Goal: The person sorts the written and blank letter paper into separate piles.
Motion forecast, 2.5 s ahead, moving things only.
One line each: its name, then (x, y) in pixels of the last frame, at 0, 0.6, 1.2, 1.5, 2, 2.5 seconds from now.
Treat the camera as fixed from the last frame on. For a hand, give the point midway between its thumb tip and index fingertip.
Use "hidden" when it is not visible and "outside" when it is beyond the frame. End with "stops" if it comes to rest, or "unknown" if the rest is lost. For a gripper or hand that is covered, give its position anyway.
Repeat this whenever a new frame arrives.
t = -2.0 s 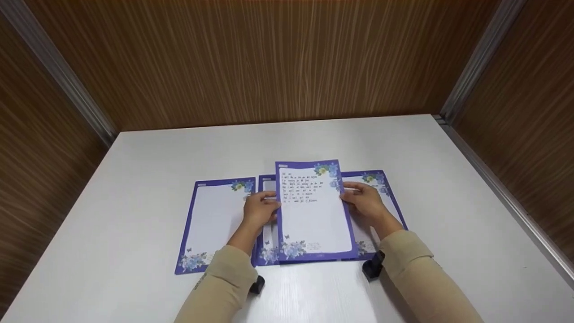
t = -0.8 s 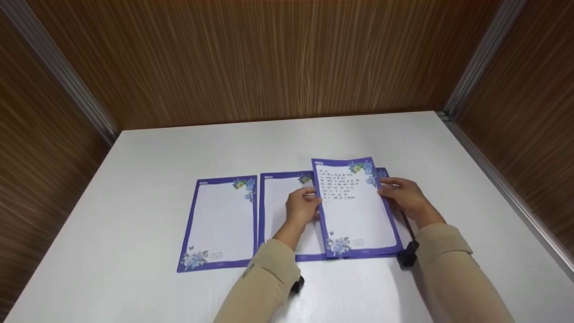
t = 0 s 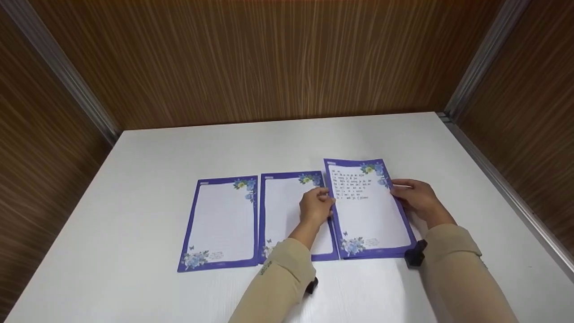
left hand: (337, 192) (339, 195) (337, 196) (337, 197) (340, 191) (326, 185)
right hand: (396, 184) (399, 185) (401, 186) (403, 186) (404, 176) (400, 167)

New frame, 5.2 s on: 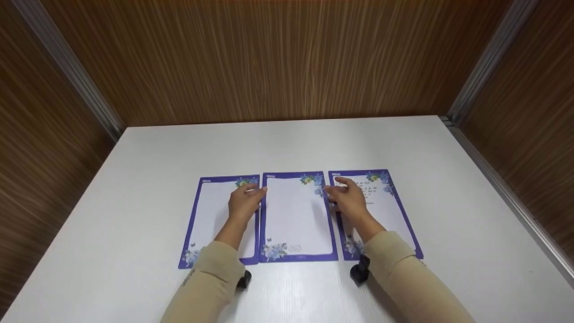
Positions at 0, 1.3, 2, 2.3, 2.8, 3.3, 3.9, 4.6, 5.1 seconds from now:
blank letter paper with purple floral border: (297, 215) (293, 211) (270, 214) (261, 215) (246, 217) (234, 217) (225, 216) stops
left hand: (266, 184) (263, 192) (241, 194) (233, 196) (218, 196) (207, 197) (199, 196) stops
right hand: (336, 181) (328, 190) (306, 192) (297, 193) (284, 195) (274, 196) (266, 195) stops

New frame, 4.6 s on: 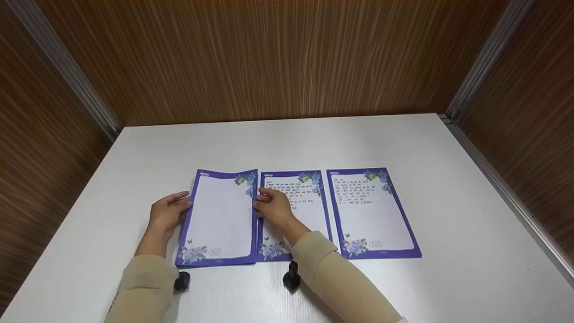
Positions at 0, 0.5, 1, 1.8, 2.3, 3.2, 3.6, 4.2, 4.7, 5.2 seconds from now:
left hand: (194, 196) (193, 197) (191, 197) (211, 193) (233, 191) (260, 190) (263, 191) stops
right hand: (262, 195) (262, 195) (264, 193) (274, 189) (287, 186) (314, 181) (330, 179) (335, 183) (335, 182) (330, 187)

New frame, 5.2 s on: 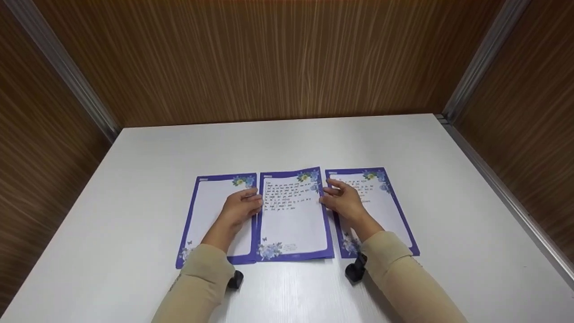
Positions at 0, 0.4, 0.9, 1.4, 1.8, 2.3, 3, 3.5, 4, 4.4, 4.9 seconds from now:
written letter paper with purple floral border: (293, 214) (293, 210) (295, 208) (304, 209) (318, 209) (337, 209) (357, 209) (365, 209) (368, 211) stops
left hand: (265, 194) (264, 193) (266, 195) (274, 193) (286, 192) (306, 192) (328, 192) (335, 191) (338, 194) stops
right hand: (328, 187) (328, 189) (331, 189) (339, 187) (350, 187) (369, 185) (387, 183) (396, 184) (399, 185) (402, 184) (406, 184)

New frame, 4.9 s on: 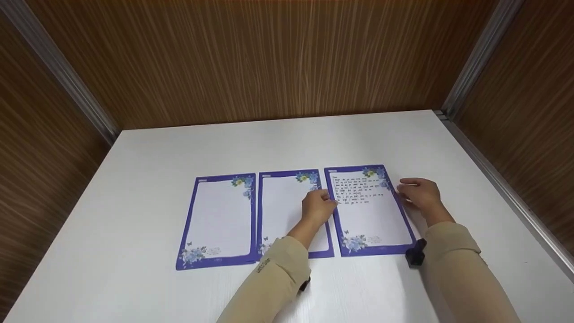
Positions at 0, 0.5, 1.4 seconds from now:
left hand: (336, 195) (332, 186) (289, 177)
right hand: (405, 181) (406, 170) (372, 166)

